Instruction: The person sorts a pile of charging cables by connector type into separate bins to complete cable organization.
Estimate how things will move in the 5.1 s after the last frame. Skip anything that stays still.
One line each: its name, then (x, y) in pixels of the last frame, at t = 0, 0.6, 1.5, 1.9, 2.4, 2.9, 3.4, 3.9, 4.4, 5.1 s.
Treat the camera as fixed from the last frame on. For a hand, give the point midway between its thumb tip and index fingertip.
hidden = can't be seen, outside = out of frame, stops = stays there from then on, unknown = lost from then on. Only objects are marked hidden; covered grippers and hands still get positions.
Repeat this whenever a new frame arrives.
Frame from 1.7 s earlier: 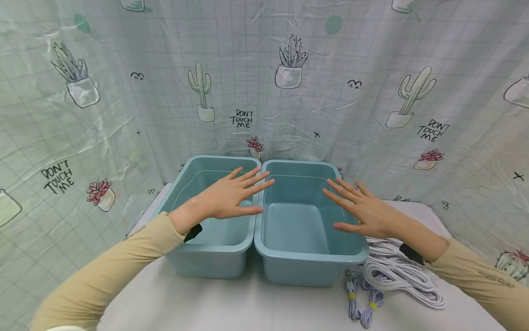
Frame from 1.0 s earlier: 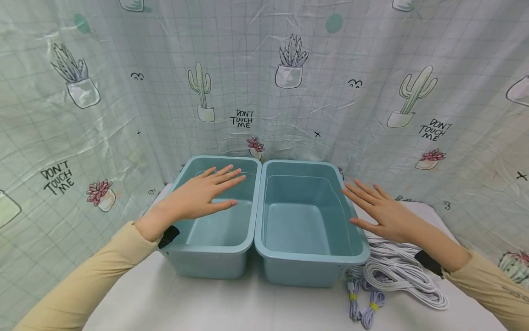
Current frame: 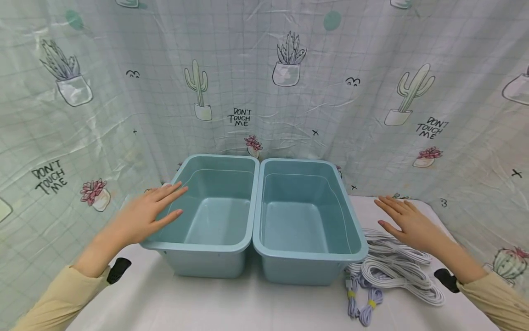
slim coiled white cable: (392, 246) (392, 246) (392, 246) (392, 246) (394, 246) (397, 238) (404, 230) (407, 218) (402, 203) (391, 180)
left hand: (182, 201) (183, 215) (184, 225) stops
right hand: (376, 213) (381, 230) (376, 234) (376, 235) (376, 237) (380, 236) (384, 230) (387, 218) (382, 204) (374, 181)

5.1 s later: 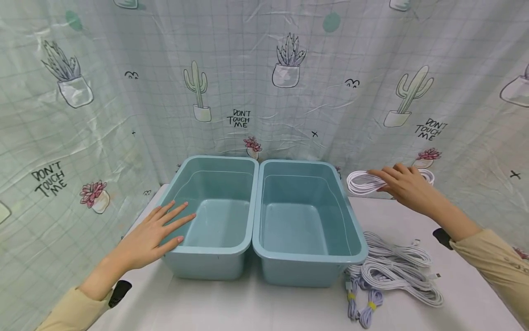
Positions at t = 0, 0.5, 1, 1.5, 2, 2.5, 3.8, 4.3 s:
slim coiled white cable: (390, 181) (366, 173) (338, 174) (317, 186) (306, 190) (296, 212) (301, 233) (301, 233)
right hand: (374, 182) (347, 176) (326, 179) (310, 190) (301, 198) (299, 204) (336, 195) (357, 204)

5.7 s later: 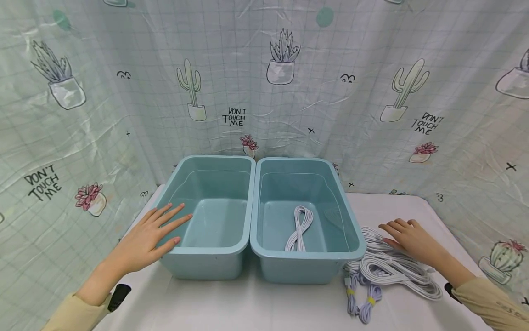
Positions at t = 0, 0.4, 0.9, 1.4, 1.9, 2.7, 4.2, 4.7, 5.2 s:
thick coiled white cable: (392, 246) (392, 246) (392, 246) (392, 245) (392, 244) (393, 234) (390, 189) (373, 177) (348, 175)
right hand: (380, 234) (380, 244) (378, 245) (378, 244) (379, 241) (389, 229) (383, 189) (365, 176) (339, 175)

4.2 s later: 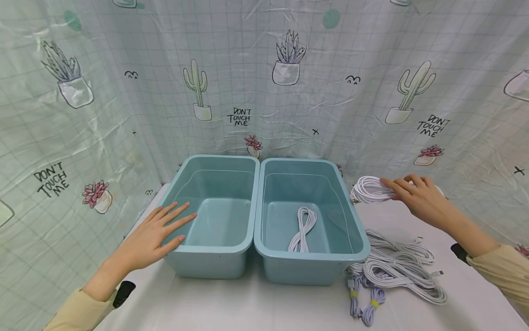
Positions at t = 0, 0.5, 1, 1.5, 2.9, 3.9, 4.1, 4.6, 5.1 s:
thick coiled white cable: (395, 191) (378, 179) (352, 177) (328, 183) (300, 230) stops
right hand: (388, 191) (370, 178) (344, 176) (325, 185) (324, 191) (347, 202) (352, 203) (362, 211) (374, 223)

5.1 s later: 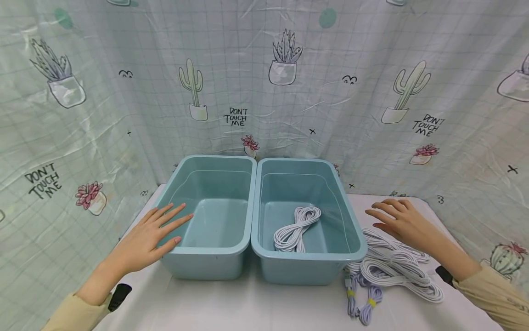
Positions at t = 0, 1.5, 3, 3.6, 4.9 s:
right hand: (371, 221) (380, 267) (379, 268) (376, 268) (377, 284)

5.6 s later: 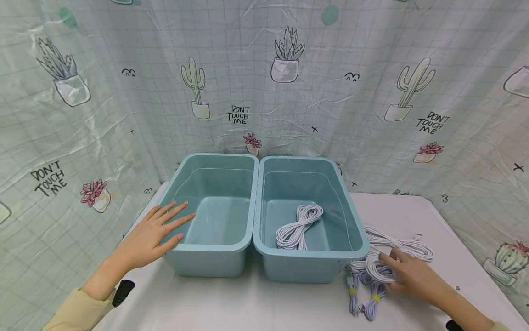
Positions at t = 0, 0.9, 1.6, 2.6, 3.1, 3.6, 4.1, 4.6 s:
figure-eight white cable bundle: (402, 275) (420, 246) (414, 214) (376, 181) (351, 177) (331, 178) (310, 189) (287, 224)
right hand: (383, 272) (391, 246) (383, 218) (359, 194) (337, 189) (319, 191) (309, 196) (318, 192)

